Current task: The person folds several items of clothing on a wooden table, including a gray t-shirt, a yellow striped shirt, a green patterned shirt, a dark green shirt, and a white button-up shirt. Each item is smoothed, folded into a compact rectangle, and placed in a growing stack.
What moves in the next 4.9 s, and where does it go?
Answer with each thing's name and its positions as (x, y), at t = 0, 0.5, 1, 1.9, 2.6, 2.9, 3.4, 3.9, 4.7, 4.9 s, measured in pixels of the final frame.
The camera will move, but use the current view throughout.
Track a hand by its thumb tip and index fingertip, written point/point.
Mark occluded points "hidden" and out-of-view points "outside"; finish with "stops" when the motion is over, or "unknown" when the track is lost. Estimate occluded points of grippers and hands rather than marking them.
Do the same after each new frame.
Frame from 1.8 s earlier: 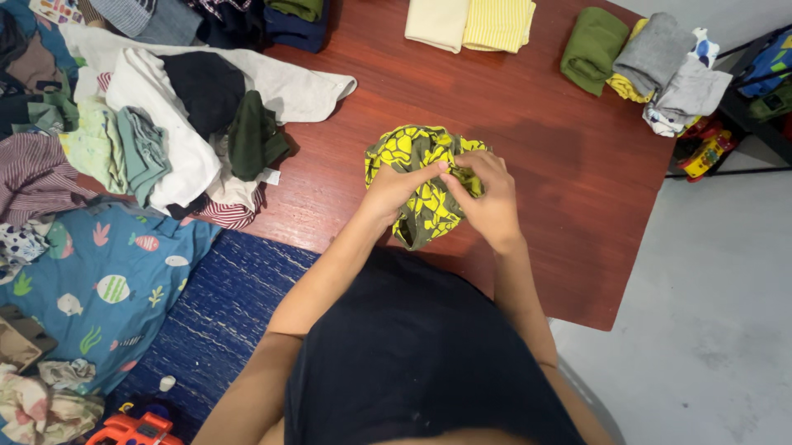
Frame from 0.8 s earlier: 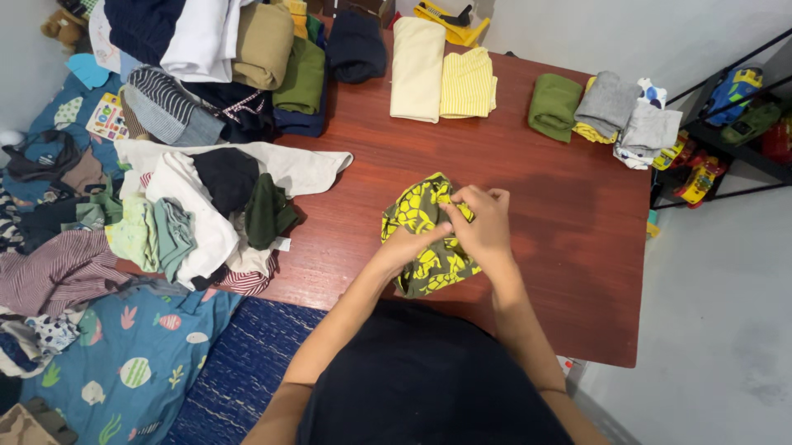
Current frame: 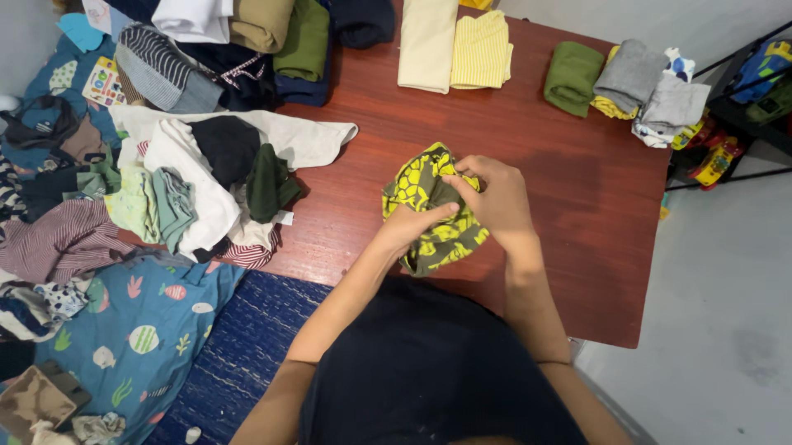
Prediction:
olive shirt with yellow turtle print: (434, 208) (424, 205) (432, 204) (418, 198) (420, 198) (419, 201) (425, 203) (449, 201) (505, 193) (516, 188)
left hand: (447, 209)/(448, 195) (437, 195)/(435, 173) (450, 205)/(448, 181) (447, 193)/(444, 176) (443, 189)/(443, 177) (441, 190)/(438, 175) (437, 189)/(440, 174) (425, 194)/(438, 179) (415, 178)/(424, 187) (406, 170)/(408, 145)
right hand: (447, 178)/(458, 168) (474, 195)/(473, 185) (481, 179)/(482, 173) (465, 188)/(461, 184) (459, 193)/(458, 183) (451, 200)/(456, 186) (482, 190)/(481, 184) (535, 172)/(544, 164) (597, 166)/(594, 160) (619, 161)/(640, 156)

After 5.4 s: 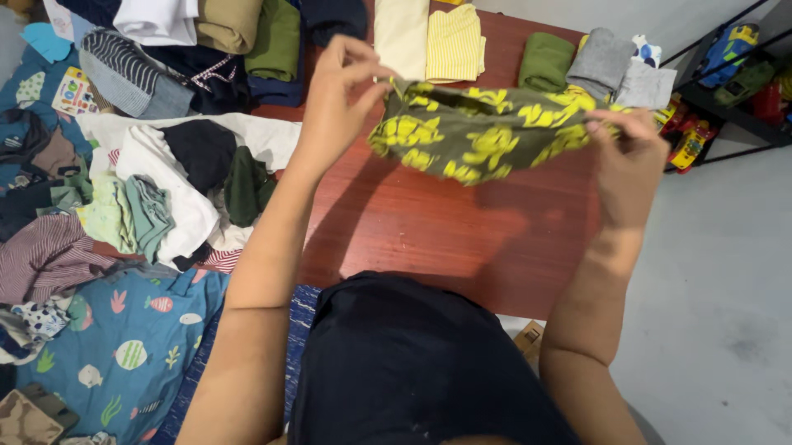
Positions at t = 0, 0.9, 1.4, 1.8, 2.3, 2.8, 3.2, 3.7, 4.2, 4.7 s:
olive shirt with yellow turtle print: (485, 129) (440, 158) (442, 158) (442, 154) (440, 162) (431, 167) (430, 167) (428, 173) (429, 168) (422, 166)
left hand: (388, 83)/(398, 70) (415, 221)/(410, 214) (430, 213)/(420, 214) (431, 222)/(421, 211) (420, 230)/(423, 217) (409, 237)/(395, 201) (411, 240)/(396, 192) (392, 145)/(370, 131) (386, 125)/(376, 105) (361, 125)/(340, 109)
right hand: (587, 129)/(591, 114) (469, 233)/(472, 229) (466, 237)/(472, 236) (469, 233)/(473, 231) (474, 241)/(478, 236) (422, 214)/(431, 183) (431, 218)/(454, 185) (446, 153)/(448, 142) (413, 143)/(425, 117) (405, 148)/(422, 113)

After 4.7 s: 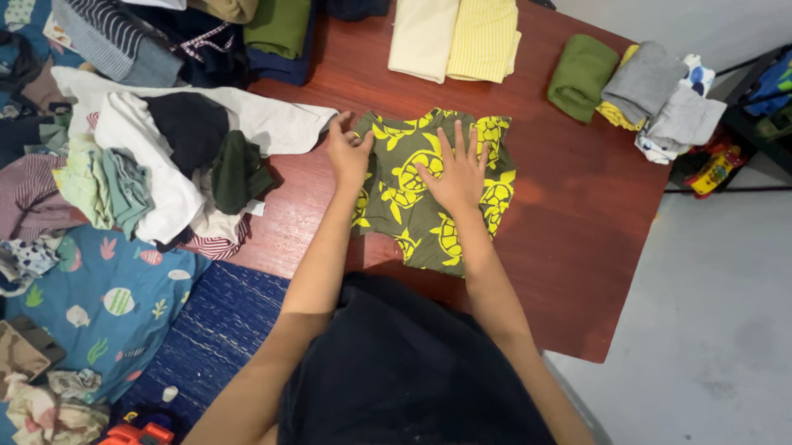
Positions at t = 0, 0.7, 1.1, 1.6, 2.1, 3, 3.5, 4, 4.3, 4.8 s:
olive shirt with yellow turtle print: (434, 187) (439, 191) (436, 195) (430, 193) (432, 205) (433, 213) stops
dark green garment: (240, 172) (240, 172) (240, 172) (240, 172) (278, 198) (276, 206) stops
left hand: (371, 134)/(350, 114) (452, 159)/(453, 126) (436, 163)/(435, 126) (408, 177)/(396, 124) (396, 170)/(393, 129) (370, 182)/(375, 165) (395, 205)/(415, 170) (377, 165)/(389, 150) (379, 161)/(379, 155) (390, 175)/(401, 160)
right hand: (417, 166)/(440, 129) (446, 158)/(462, 128) (468, 150)/(495, 125) (465, 147)/(478, 108) (487, 149)/(490, 148) (479, 229)/(475, 205) (480, 189)/(488, 168) (435, 182)/(434, 164) (428, 188)/(432, 160) (417, 196)/(432, 158)

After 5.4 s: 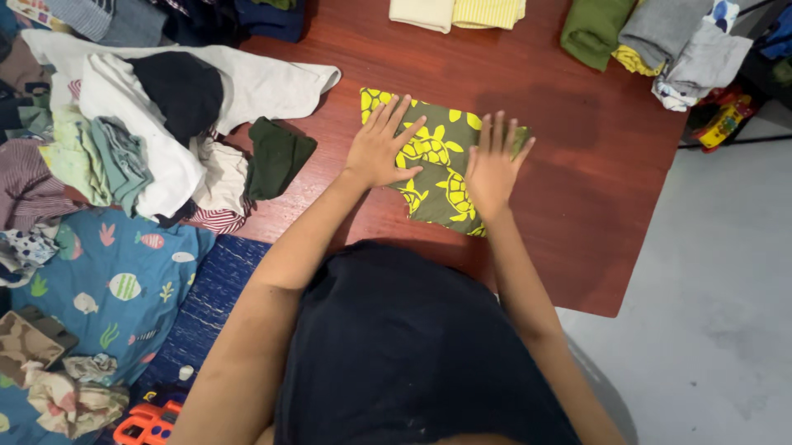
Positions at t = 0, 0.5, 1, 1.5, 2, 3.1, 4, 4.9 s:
olive shirt with yellow turtle print: (441, 161) (436, 166) (440, 173) (441, 152) (443, 148) (442, 144) (442, 146) (450, 138)
left hand: (419, 170)/(424, 116) (388, 196)/(410, 145) (367, 190)/(390, 169) (385, 158)/(384, 139) (389, 126)/(377, 114) (443, 169)/(448, 126) (409, 180)/(411, 133) (387, 176)/(392, 153)
right hand: (466, 147)/(481, 115) (438, 215)/(452, 169) (479, 247)/(457, 214) (513, 153)/(505, 164) (501, 145)/(515, 152) (517, 141)/(531, 134) (466, 160)/(461, 128) (395, 195)/(410, 149)

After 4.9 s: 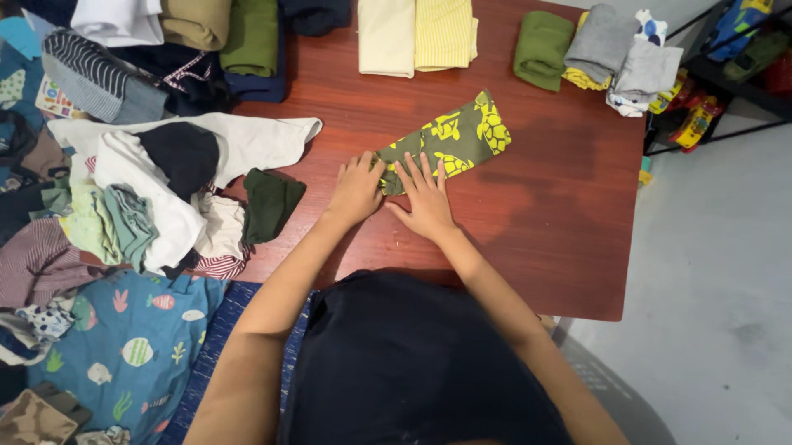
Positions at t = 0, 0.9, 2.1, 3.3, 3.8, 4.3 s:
olive shirt with yellow turtle print: (433, 148) (431, 148) (427, 152) (414, 156) (403, 164) (413, 167)
left hand: (379, 189)/(382, 167) (422, 173)/(408, 143) (416, 201)/(427, 158) (400, 159)/(375, 142) (408, 150)/(408, 146) (399, 139)/(416, 150)
right hand: (387, 205)/(397, 162) (436, 171)/(436, 167) (437, 202)/(430, 158) (427, 138)/(434, 135) (424, 141)/(428, 141) (437, 135)/(432, 144)

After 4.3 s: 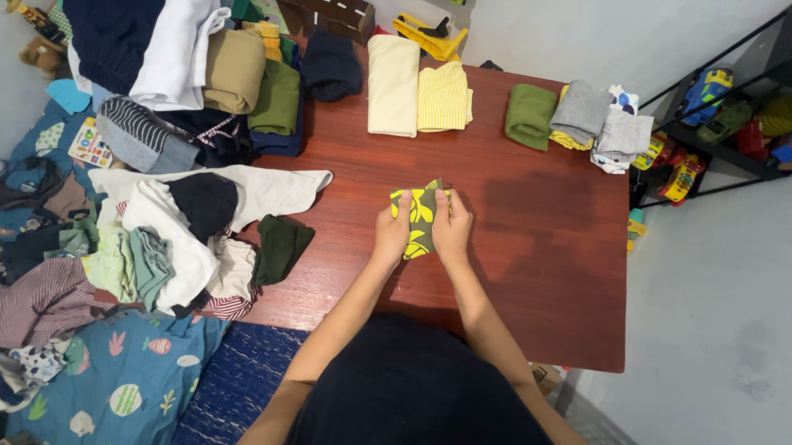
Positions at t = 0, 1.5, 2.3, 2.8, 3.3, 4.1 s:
olive shirt with yellow turtle print: (418, 220) (503, 177) (594, 105) (592, 96) (605, 78) (590, 84)
left hand: (406, 195)/(421, 204) (355, 249)/(366, 248) (351, 245)/(361, 243) (347, 241)/(359, 240) (345, 239)/(356, 239) (342, 238)/(354, 239)
right hand: (441, 192)/(436, 199) (509, 198)/(507, 186) (599, 120)/(599, 114) (601, 111)/(601, 115) (577, 82)/(600, 61) (561, 92)/(589, 68)

